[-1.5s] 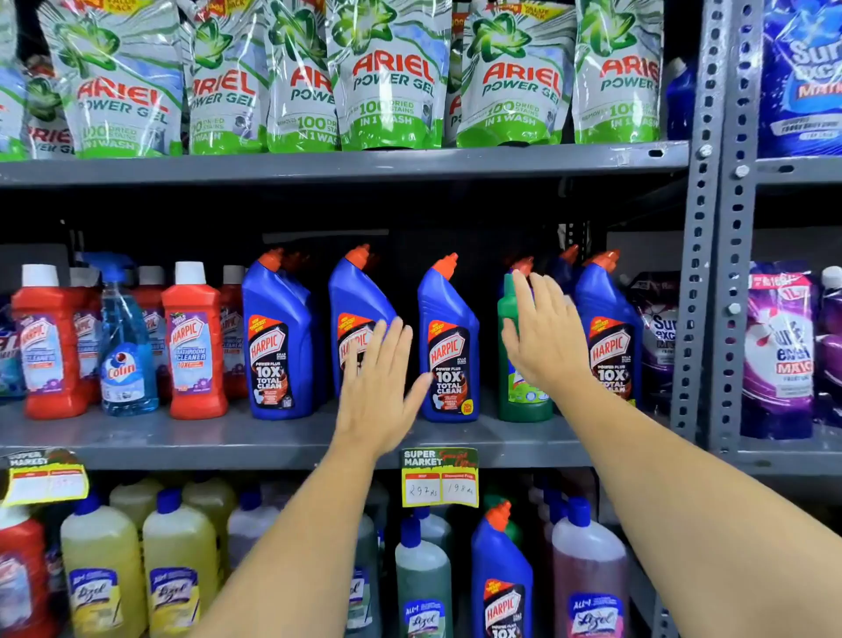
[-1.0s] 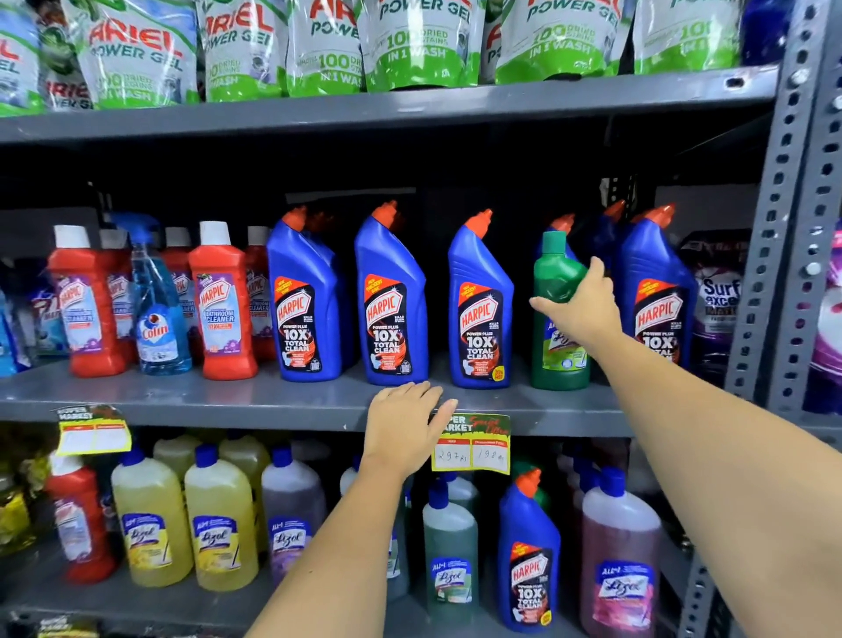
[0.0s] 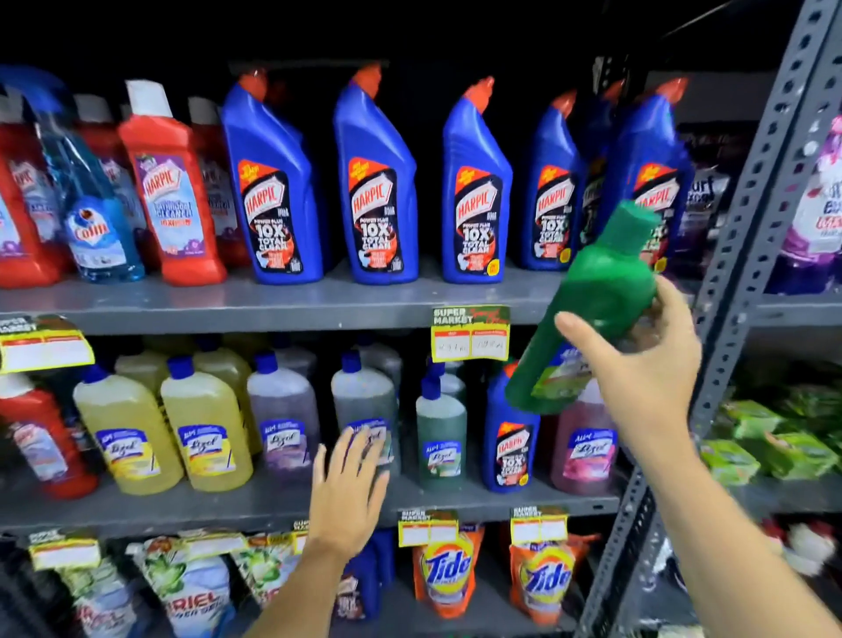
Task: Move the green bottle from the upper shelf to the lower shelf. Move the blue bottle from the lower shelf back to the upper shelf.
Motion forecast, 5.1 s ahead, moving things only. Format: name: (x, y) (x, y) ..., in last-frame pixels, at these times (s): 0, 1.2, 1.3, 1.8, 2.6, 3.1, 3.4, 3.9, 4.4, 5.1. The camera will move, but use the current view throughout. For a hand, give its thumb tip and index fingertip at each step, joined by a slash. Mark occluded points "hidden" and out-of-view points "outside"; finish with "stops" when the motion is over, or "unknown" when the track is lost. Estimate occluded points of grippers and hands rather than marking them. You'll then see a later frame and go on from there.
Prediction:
green Lizol bottle: (588, 313) (464, 452) (463, 448) stops
blue Harpic bottle: (510, 437) (510, 437) (510, 437) (510, 437) (510, 426) (573, 419) (574, 333) (574, 195) (559, 201) (559, 196)
left hand: (383, 465)/(377, 448) (386, 541)/(398, 507) (385, 533)/(398, 505) (390, 518)/(398, 503) (397, 506)/(392, 498) (414, 475)/(415, 448) (421, 306)/(417, 278) (416, 302)/(412, 292) stops
right hand: (561, 317)/(623, 279) (444, 478)/(495, 432) (444, 473)/(493, 431) (442, 486)/(494, 439) (495, 430)/(514, 388) (551, 437)/(575, 388) unknown

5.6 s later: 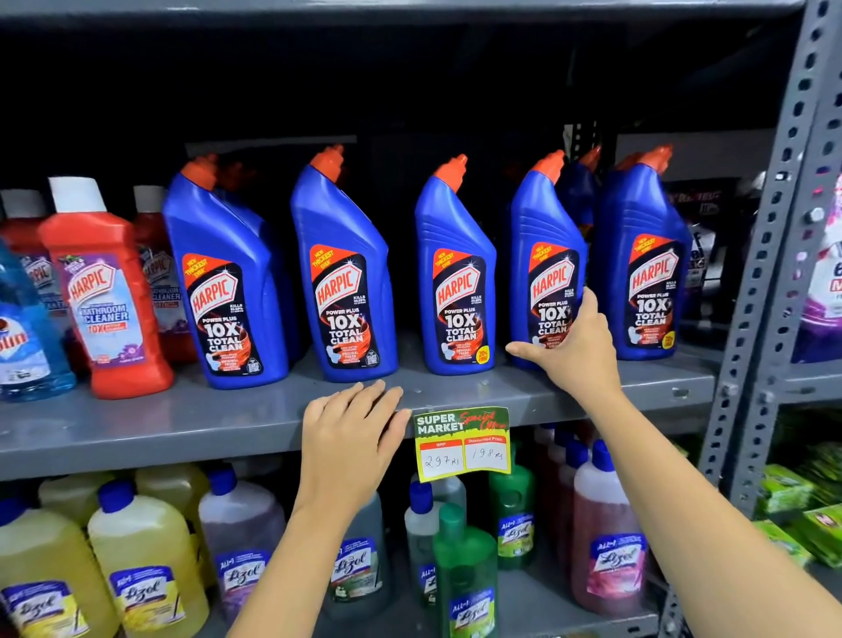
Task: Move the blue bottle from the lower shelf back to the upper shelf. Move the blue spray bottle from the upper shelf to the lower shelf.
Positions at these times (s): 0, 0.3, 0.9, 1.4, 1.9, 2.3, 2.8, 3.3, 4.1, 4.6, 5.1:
green Lizol bottle: (466, 579) (466, 579) (466, 579) (466, 579) (466, 570) (505, 549) (521, 542) (521, 540) (470, 544) hidden hidden
blue Harpic bottle: (546, 264) (546, 263) (554, 311) (554, 311) (554, 311) (554, 311) (554, 311) (554, 311) hidden hidden hidden
left hand: (396, 404)/(389, 388) (396, 403)/(389, 388) (395, 406)/(387, 388) outside/(389, 617) outside outside outside outside (44, 486)/(48, 454) outside outside
right hand: (505, 348)/(579, 292) (506, 347)/(581, 292) (556, 318)/(624, 286) (441, 579)/(493, 520) (434, 604)/(487, 548) (467, 595)/(527, 538) (488, 599)/(536, 564) (491, 600)/(536, 560) (181, 402)/(185, 379) outside outside/(39, 265)

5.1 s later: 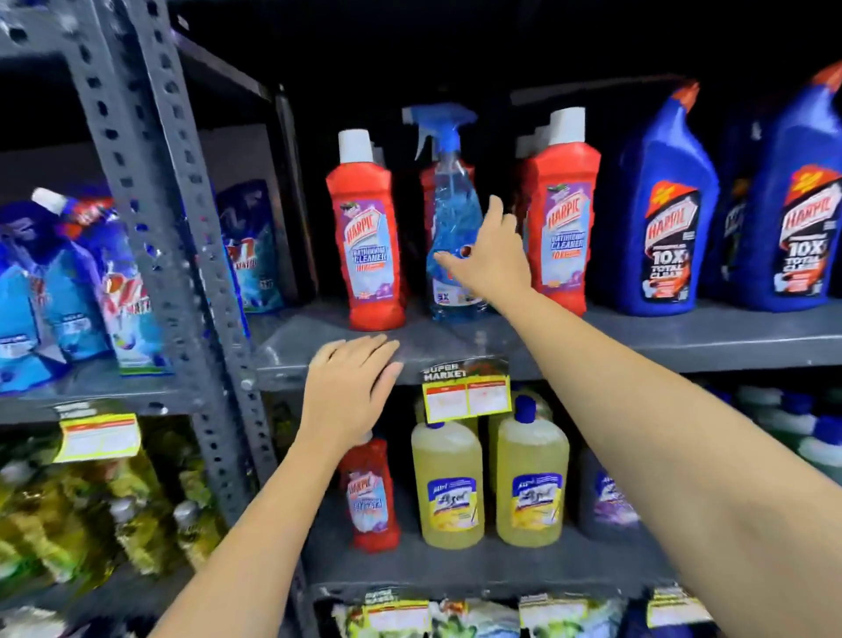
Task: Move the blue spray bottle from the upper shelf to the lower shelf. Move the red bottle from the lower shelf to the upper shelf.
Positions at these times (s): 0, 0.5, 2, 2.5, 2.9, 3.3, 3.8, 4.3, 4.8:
blue Colin spray bottle: (455, 226) (453, 222) (497, 506) (488, 494) (482, 499) (465, 510) stops
red Harpic bottle: (370, 492) (370, 492) (370, 492) (370, 492) (370, 492) (370, 492) (369, 476) (414, 438) (450, 231)
left hand: (394, 358)/(392, 342) (394, 358)/(391, 345) (422, 629)/(430, 582) (425, 602)/(427, 570) (417, 579)/(411, 565) (373, 612)/(357, 585) (377, 628)/(357, 591) (382, 532)/(381, 506) (391, 370)/(381, 349)
right hand: (438, 255)/(494, 200) (432, 261)/(475, 234) (488, 547)/(514, 506) (485, 539)/(510, 490) (484, 552)/(532, 509) (372, 513)/(396, 472) (351, 481)/(379, 463) (393, 467)/(405, 425) (429, 225)/(445, 210)

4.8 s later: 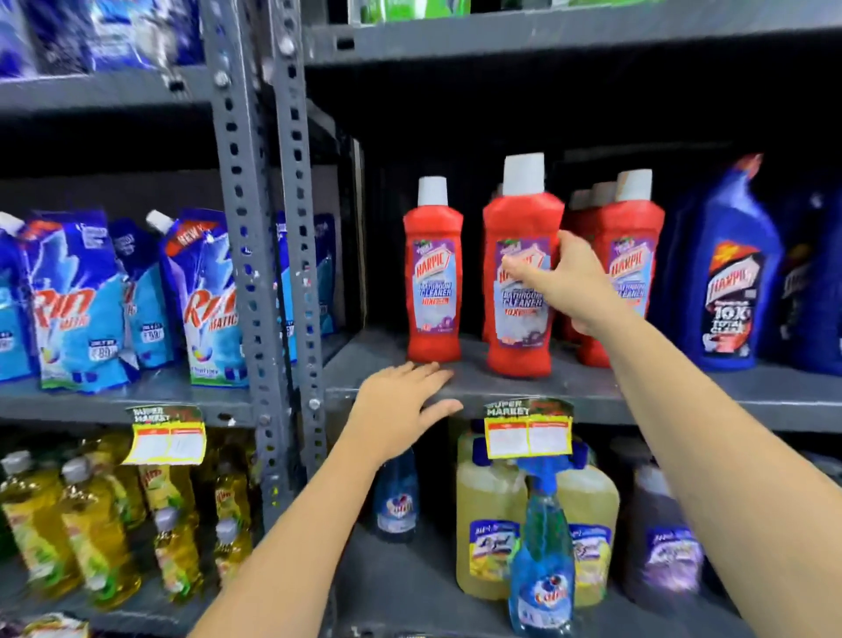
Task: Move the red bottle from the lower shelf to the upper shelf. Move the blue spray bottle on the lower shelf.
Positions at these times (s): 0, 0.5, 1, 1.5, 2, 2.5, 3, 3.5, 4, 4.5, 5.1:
blue Colin spray bottle: (542, 559) (542, 559) (542, 559) (542, 559) (542, 559) (542, 559) (542, 559) (497, 536) (411, 520) (400, 510) (393, 506)
red Harpic bottle: (522, 272) (522, 277) (514, 272) (514, 270) (515, 270) (514, 297) stops
left hand: (456, 401)/(442, 379) (458, 398)/(444, 375) (458, 396)/(444, 373) (456, 398)/(442, 373) (458, 399)/(443, 374) (434, 427)/(421, 385) (402, 628)/(389, 598) (401, 632)/(394, 602) (401, 632)/(393, 595) (394, 635)/(381, 604) (392, 637)/(382, 603)
right hand: (505, 266)/(519, 252) (510, 337)/(531, 301) (505, 351)/(523, 323) (506, 355)/(520, 326) (511, 358)/(521, 328) (596, 331)/(618, 317) (560, 567)/(576, 530) (526, 585)/(541, 543) (429, 564)/(453, 534) (412, 548)/(435, 520) (395, 540)/(413, 506)

